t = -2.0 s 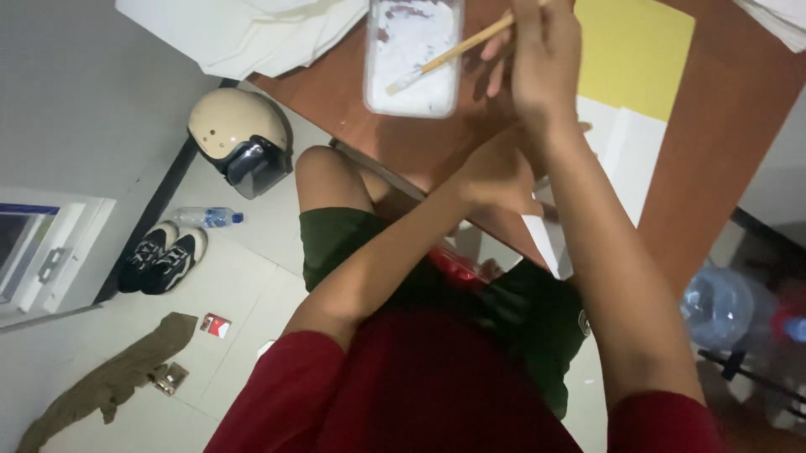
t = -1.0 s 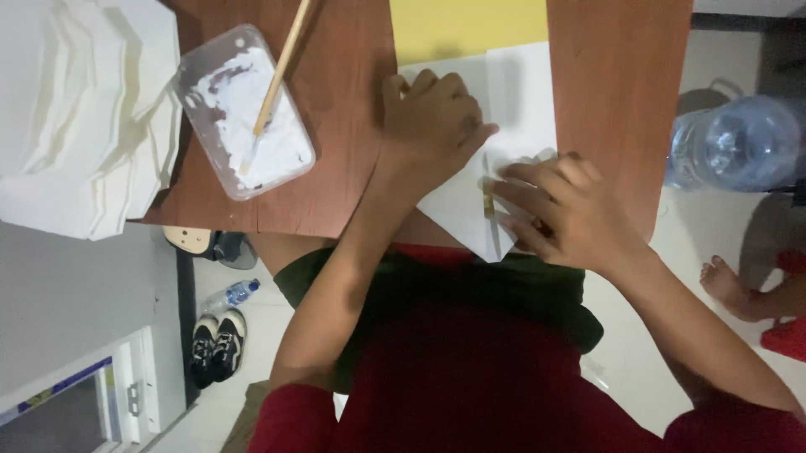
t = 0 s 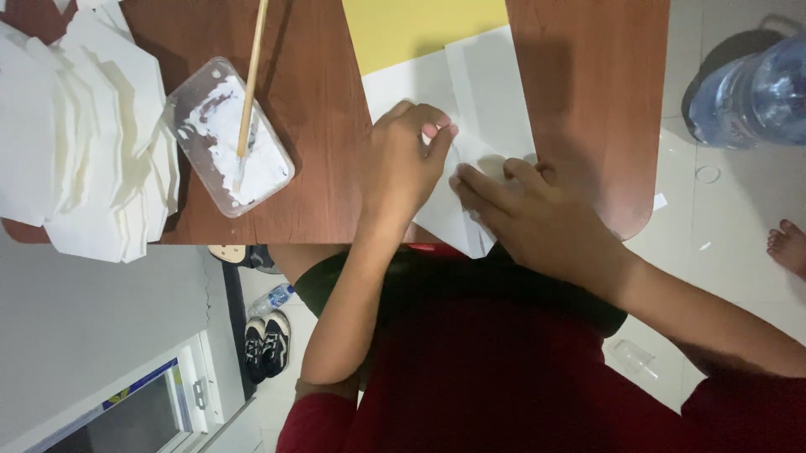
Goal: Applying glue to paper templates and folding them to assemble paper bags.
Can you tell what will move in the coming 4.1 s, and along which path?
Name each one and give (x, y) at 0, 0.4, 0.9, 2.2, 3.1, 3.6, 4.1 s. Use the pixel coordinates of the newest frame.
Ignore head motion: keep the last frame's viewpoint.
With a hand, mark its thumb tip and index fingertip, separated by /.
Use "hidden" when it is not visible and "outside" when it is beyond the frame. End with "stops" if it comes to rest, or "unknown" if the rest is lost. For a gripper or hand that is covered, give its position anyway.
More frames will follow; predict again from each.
folded white paper bag: (472, 126) (461, 131) (439, 135) (431, 130) (434, 136) (435, 137) (428, 137)
left hand: (443, 130)/(446, 129) (444, 135)/(444, 124) (448, 167)/(449, 162) (421, 164)/(424, 163) (422, 178)/(423, 170) (442, 178)/(427, 164) (446, 189)/(422, 161)
right hand: (479, 206)/(458, 176) (475, 213)/(455, 179) (472, 214)/(458, 174) (474, 162)/(468, 159) (474, 186)/(472, 189) (460, 199)/(466, 197) (473, 201)/(469, 173)

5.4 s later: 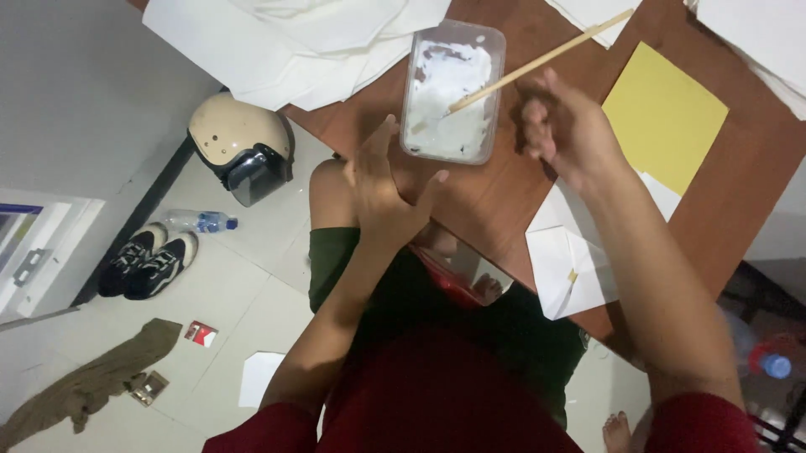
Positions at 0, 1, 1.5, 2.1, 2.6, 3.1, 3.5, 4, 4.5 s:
wooden-handled glue brush: (526, 69) (554, 152) (667, 166) (698, 286) (711, 299) (724, 350) (666, 356) (667, 358) (683, 355)
yellow cardboard template: (655, 132) (655, 132) (655, 132) (715, 165) (737, 181) (595, 96) hidden hidden hidden
folded white paper bag: (579, 245) (579, 245) (579, 245) (679, 253) (727, 286) (665, 178) (618, 167) (601, 166) (596, 167)
left hand: (446, 173)/(392, 123) (438, 177)/(402, 137) (436, 194)/(390, 142) (602, 256)/(582, 197) (605, 256)/(613, 204) (572, 209)/(593, 181) (549, 217)/(571, 197) (549, 211)/(566, 196) (548, 212)/(564, 197)
right hand: (559, 74)/(530, 88) (527, 133)/(508, 150) (713, 176)/(678, 159) (732, 304)/(710, 276) (761, 339)/(746, 316) (753, 359)/(741, 350) (664, 347)/(650, 332) (658, 337)/(644, 326) (675, 331)/(660, 330)

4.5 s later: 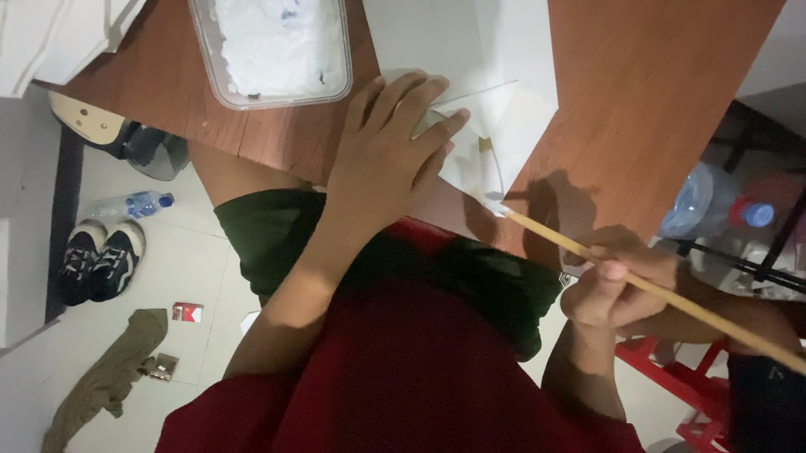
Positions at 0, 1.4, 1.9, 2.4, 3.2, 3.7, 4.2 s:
wooden-handled glue brush: (630, 277) (664, 291) (664, 283) (658, 287) (650, 286) (660, 263) (676, 274)
right hand: (615, 259)/(601, 254) (658, 284)/(648, 269) (665, 278)/(647, 260) (647, 271)/(636, 258) (634, 271)/(617, 249) (646, 247)/(632, 240) (666, 265)/(645, 245)

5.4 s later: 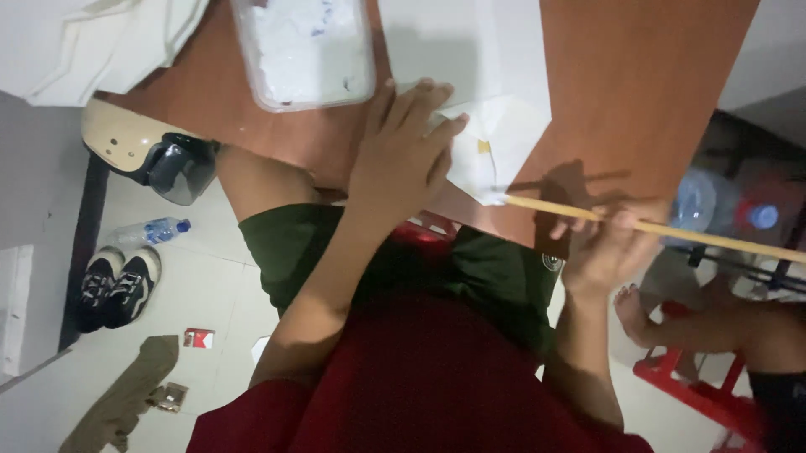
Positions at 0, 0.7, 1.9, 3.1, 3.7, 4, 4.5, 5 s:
wooden-handled glue brush: (649, 228) outside outside stops
yellow cardboard template: hidden hidden hidden hidden hidden hidden (450, 11) (469, 10)
folded white paper bag: (472, 73) (463, 144) (484, 121) (480, 109) (485, 109) (485, 106) (493, 106) (499, 103)
left hand: (444, 146)/(458, 120) (455, 196)/(446, 155) (439, 209)/(445, 209) (454, 205)/(441, 204) (463, 191)/(445, 197) (471, 181)/(449, 190) (470, 174)/(453, 178) (466, 186)/(476, 133)
right hand: (629, 215)/(614, 214) outside (500, 229)/(511, 210) (503, 202)/(507, 203) (496, 190)/(503, 181) (495, 184)/(502, 179) (499, 179)/(507, 180) (498, 181)/(529, 135)

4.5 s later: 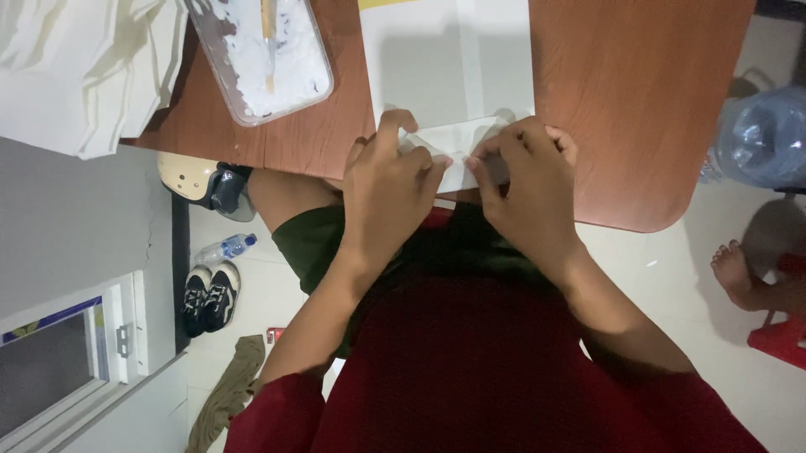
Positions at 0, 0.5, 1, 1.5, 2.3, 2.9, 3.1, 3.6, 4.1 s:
yellow cardboard template: (384, 3) outside (401, 2) (379, 5) (388, 11) (395, 15) (440, 26) (481, 98) (264, 143)
folded white paper bag: (451, 86) (454, 81) (454, 87) (456, 85) (454, 82) (465, 95) (463, 114) (508, 191) (454, 226)
left hand: (442, 158)/(426, 165) (441, 172)/(440, 116) (434, 176)/(440, 119) (435, 172)/(444, 119) (453, 152)/(448, 118) (441, 189)/(455, 184) (444, 205)/(450, 207) (454, 280)/(449, 269) (221, 249)/(220, 191)
right hand: (472, 158)/(482, 158) (472, 161)/(492, 108) (485, 164)/(487, 107) (495, 164)/(499, 106) (468, 164)/(490, 103) (486, 208)/(489, 186) (497, 238)/(501, 224) (526, 273)/(507, 281) (516, 313)/(516, 249)

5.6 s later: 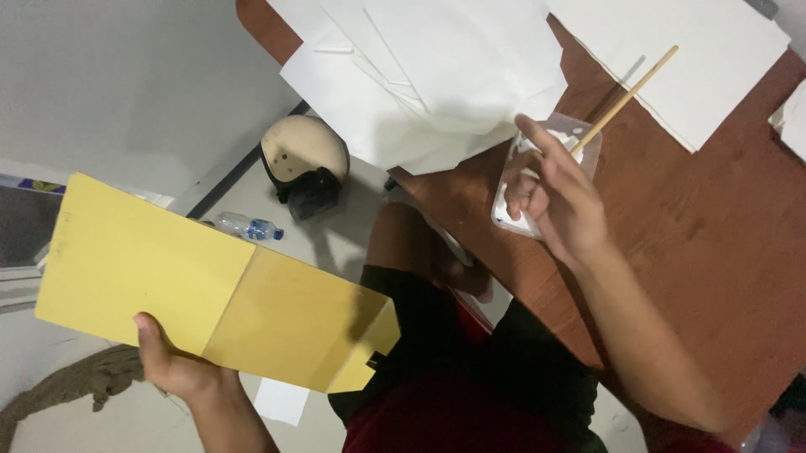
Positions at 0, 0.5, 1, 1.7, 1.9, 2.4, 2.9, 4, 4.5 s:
yellow cardboard template: (224, 289) (344, 269) (669, 273) outside outside outside outside (676, 326) outside
white paper sheet: hidden hidden hidden outside outside outside (740, 342) (761, 358) (627, 269)
left hand: (143, 325)/(152, 286) (289, 303)/(298, 261) (631, 233)/(629, 169) outside outside outside (682, 425)/(742, 398) (651, 402)/(683, 362) (657, 395)/(682, 344)
right hand: (545, 158)/(514, 119) (612, 344)/(608, 322) (724, 376)/(725, 365) outside outside outside outside (715, 417)/(732, 364) outside

